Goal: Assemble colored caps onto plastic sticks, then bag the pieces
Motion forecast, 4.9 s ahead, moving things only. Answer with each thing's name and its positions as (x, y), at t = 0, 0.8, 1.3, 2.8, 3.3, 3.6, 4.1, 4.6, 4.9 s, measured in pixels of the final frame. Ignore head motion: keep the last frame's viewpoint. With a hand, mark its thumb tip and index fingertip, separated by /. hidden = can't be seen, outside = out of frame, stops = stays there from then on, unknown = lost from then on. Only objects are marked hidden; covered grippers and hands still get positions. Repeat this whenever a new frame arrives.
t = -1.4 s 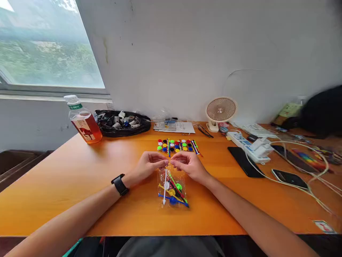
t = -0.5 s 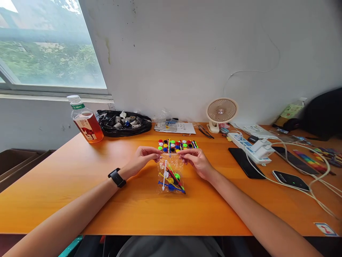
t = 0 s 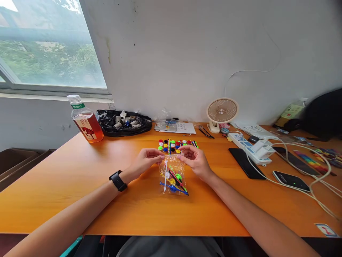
clear plastic bag of colored pieces: (173, 176) (169, 181) (168, 175) (160, 170) (134, 157) (131, 158) (117, 151) stops
blue plastic stick: (170, 150) (170, 150) (170, 150) (170, 150) (170, 150) (170, 150) (170, 150) (170, 150) (169, 160)
left hand: (167, 157)/(165, 158) (167, 160)/(162, 162) (162, 156)/(162, 157) (163, 154)/(162, 155) (130, 161)/(132, 163) (133, 164)/(138, 153) (142, 157)/(146, 144) (164, 159)/(169, 151) (166, 163)/(172, 161)
right hand: (177, 156)/(179, 151) (174, 159)/(175, 160) (179, 157)/(176, 157) (174, 160)/(170, 154) (168, 177)/(165, 173) (172, 177)/(169, 173) (169, 172)/(168, 160) (169, 173)/(166, 159) (171, 171)/(168, 163)

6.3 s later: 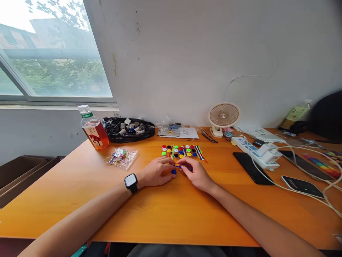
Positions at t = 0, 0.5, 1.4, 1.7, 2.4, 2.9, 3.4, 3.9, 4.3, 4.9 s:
blue plastic stick: (176, 166) (178, 167) (180, 167) (180, 169) (181, 170) (182, 170) (179, 171) (175, 172) stops
right hand: (180, 166)/(177, 164) (181, 165)/(178, 164) (179, 167)/(177, 165) (177, 168)/(176, 167) (177, 171)/(178, 172) stops

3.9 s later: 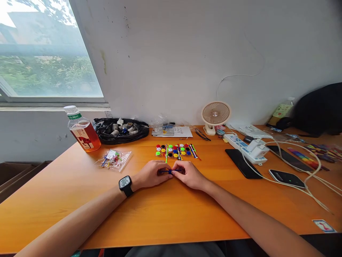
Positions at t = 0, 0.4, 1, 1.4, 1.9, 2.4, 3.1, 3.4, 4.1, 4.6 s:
left hand: (171, 175)/(171, 174) (171, 175)/(171, 173) (171, 174)/(172, 173) (171, 173)/(170, 177) (171, 175)/(170, 175) (160, 156)/(163, 154) (159, 160)/(165, 159) (159, 162)/(169, 161) (161, 162)/(168, 157) (161, 162)/(166, 159)
right hand: (172, 172)/(173, 174) (172, 172)/(173, 173) (172, 171)/(174, 172) (173, 172)/(174, 173) (172, 170)/(174, 171) (179, 153)/(189, 167) (178, 156)/(181, 170) (178, 156)/(181, 170) stops

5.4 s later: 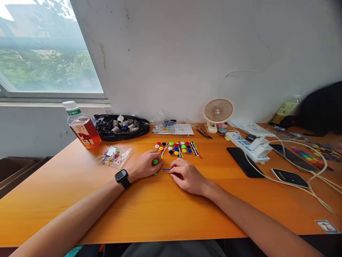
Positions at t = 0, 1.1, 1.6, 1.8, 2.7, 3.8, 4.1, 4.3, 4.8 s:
blue cap: (172, 170) hidden (188, 161) stops
blue plastic stick: (167, 169) hidden (193, 163) stops
green cap: (155, 162) (172, 175) stops
green plastic stick: (160, 158) (182, 185) (171, 184) (169, 182) (172, 170) (177, 172) (179, 172) (179, 172) (171, 173)
left hand: (160, 163)/(160, 165) (171, 178)/(174, 176) (168, 173)/(171, 172) (170, 171)/(171, 173) (169, 170)/(168, 173) (172, 173)/(173, 175) (172, 174)/(171, 176) (174, 174)/(171, 175) (163, 151)/(165, 157)
right hand: (172, 175)/(170, 177) (185, 174)/(175, 176) (175, 186)/(174, 184) (174, 182)/(175, 183) (174, 165)/(174, 168) (173, 170)/(177, 173) (174, 170)/(177, 174) (174, 169)/(177, 173) (184, 149)/(194, 167)

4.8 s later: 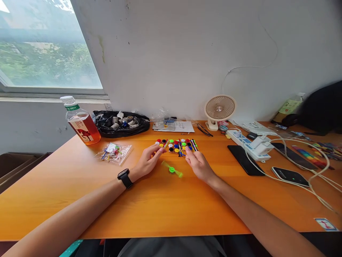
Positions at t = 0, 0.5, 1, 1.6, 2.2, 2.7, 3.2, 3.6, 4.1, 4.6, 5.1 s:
green cap: (172, 170) (172, 170) (172, 170) (172, 170) (172, 170) (172, 170) (172, 170) (171, 170) (177, 168) (183, 166) (188, 165)
green plastic stick: (173, 171) (173, 171) (173, 171) (173, 171) (173, 171) (173, 171) (173, 171) (170, 165) (172, 161) (177, 159) (185, 161)
yellow cap: (161, 145) hidden hidden hidden hidden hidden (157, 148) stops
yellow plastic stick: (165, 144) (165, 144) (165, 144) (165, 144) (163, 145) (163, 145) (159, 142) (161, 144) (157, 149) (157, 151) (155, 151)
left hand: (163, 149)/(165, 154) (163, 157)/(167, 146) (163, 157)/(168, 148) (163, 157)/(167, 152) (161, 156)/(166, 153) (160, 156)/(162, 158) (158, 147)/(157, 148) (158, 149)/(161, 145) (158, 150)/(161, 151) (156, 152)/(160, 153) (156, 152)/(159, 153)
right hand: (185, 147)/(195, 165) (184, 148)/(188, 169) (183, 150)/(186, 169) (182, 151)/(186, 168) (182, 152)/(187, 169) (181, 152)/(187, 169) (182, 152)/(187, 167) (168, 185)/(178, 188) (171, 178)/(171, 179) (184, 167)/(178, 169) (184, 162)/(183, 158)

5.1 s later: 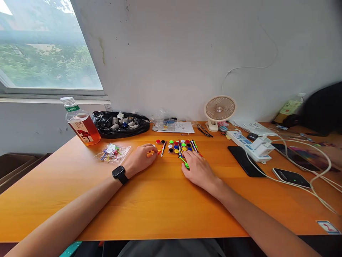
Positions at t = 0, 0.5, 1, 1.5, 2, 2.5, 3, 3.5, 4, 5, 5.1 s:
green cap: (187, 166) (190, 166) (193, 167) (197, 168) (197, 168) hidden hidden hidden hidden hidden hidden
green plastic stick: (184, 162) (187, 163) (191, 165) (197, 168) (197, 168) (197, 168) (197, 168) hidden hidden hidden hidden
yellow cap: (156, 151) (156, 150) (172, 170) (172, 169) (173, 170) stops
yellow plastic stick: (154, 152) (154, 152) (167, 168) (171, 169) (177, 170) (177, 169) (174, 170) (171, 173) stops
white cap: hidden hidden (152, 146) (152, 146) (152, 146) (152, 146) (152, 146) (152, 146) (152, 146) (152, 154) (152, 153)
left hand: (156, 153)/(158, 154) (156, 153)/(159, 154) (170, 171)/(173, 172) (169, 172)/(173, 170) (170, 173)/(173, 173) (170, 170)/(172, 171) (171, 172)/(170, 175) (165, 158)/(165, 161) (156, 152)/(158, 144) (157, 154)/(161, 153) (157, 153)/(160, 152)
right hand: (184, 162)/(182, 159) (192, 163)/(189, 161) (177, 168)/(174, 166) (175, 168)/(171, 164) (175, 169)/(171, 166) (174, 168)/(174, 171) (174, 170)/(174, 172) (175, 160)/(180, 169) (180, 155)/(184, 168) (178, 157)/(181, 170) (178, 157)/(182, 170)

